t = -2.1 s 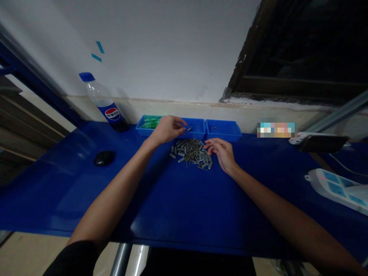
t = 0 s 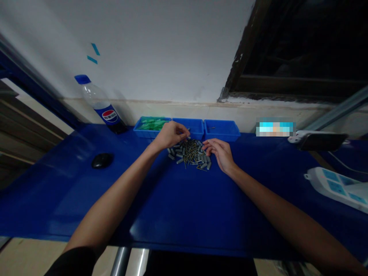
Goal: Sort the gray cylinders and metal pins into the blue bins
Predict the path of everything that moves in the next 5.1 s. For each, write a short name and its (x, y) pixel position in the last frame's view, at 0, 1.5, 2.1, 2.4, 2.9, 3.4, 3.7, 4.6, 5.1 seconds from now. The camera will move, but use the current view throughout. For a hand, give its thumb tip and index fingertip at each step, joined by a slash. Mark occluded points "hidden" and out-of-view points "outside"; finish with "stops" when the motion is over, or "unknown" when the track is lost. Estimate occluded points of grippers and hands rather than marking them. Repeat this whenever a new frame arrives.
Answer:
gray cylinder: (189, 137) (184, 129) hidden hidden hidden hidden hidden hidden hidden
gray cylinder: hidden (178, 140) (189, 131) (195, 130) stops
gray cylinder: (169, 151) (169, 151) (169, 151) (169, 151) (172, 149) (174, 147) (177, 143) (189, 129) (189, 129)
left hand: (188, 135)/(189, 136) (172, 144)/(179, 139) (187, 133)/(189, 132) (183, 136)/(185, 134) (170, 151)/(176, 145) (173, 152)/(178, 145) (178, 146)/(179, 142) (176, 145)/(179, 142) (171, 150)/(177, 146)

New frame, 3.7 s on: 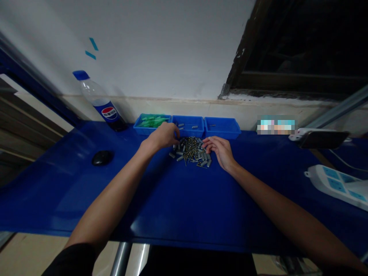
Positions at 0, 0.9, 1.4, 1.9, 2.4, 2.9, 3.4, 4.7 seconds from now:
gray cylinder: (178, 140) (189, 126) (189, 126) (189, 126) hidden hidden hidden hidden
gray cylinder: hidden hidden (176, 144) (187, 138) (189, 125) hidden hidden hidden
gray cylinder: (172, 156) (172, 156) (172, 156) (172, 156) (172, 156) (172, 154) (179, 143) hidden
left hand: (178, 144)/(179, 140) (176, 143)/(180, 139) (171, 148)/(177, 144) (184, 140)/(189, 139) (189, 126)/(187, 125) (171, 156)/(177, 149) (176, 143)/(180, 142) (174, 149)/(181, 149)

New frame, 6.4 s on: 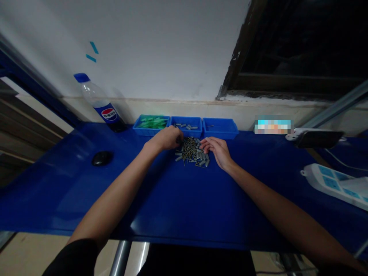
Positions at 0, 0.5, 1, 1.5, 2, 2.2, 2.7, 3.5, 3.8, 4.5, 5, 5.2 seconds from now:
metal pin: hidden hidden (194, 141) (199, 142) (210, 131) hidden hidden hidden hidden hidden hidden hidden
gray cylinder: hidden hidden hidden hidden hidden (182, 140) (191, 136) hidden hidden hidden hidden hidden
gray cylinder: hidden hidden hidden hidden hidden hidden hidden hidden (181, 143) (183, 138) (189, 135) (187, 125)
left hand: (176, 144)/(182, 142) (175, 141)/(179, 142) (189, 144)/(193, 140) (195, 145)/(196, 142) (180, 143)/(186, 142) (178, 142)/(184, 142) (191, 137)/(193, 134) (184, 139)/(187, 137) (176, 144)/(181, 143) (180, 141)/(184, 138) (189, 134)/(188, 134) (186, 128)/(187, 124)
right hand: (206, 138)/(201, 144) (206, 138)/(201, 144) (203, 141)/(200, 140) (201, 143)/(201, 142) (210, 135)/(213, 132) (211, 136)/(214, 128) (207, 139)/(206, 137) (208, 141)/(209, 131) (209, 140)/(210, 128) (208, 141)/(208, 133) (205, 142)/(203, 137) (205, 142)/(204, 137)

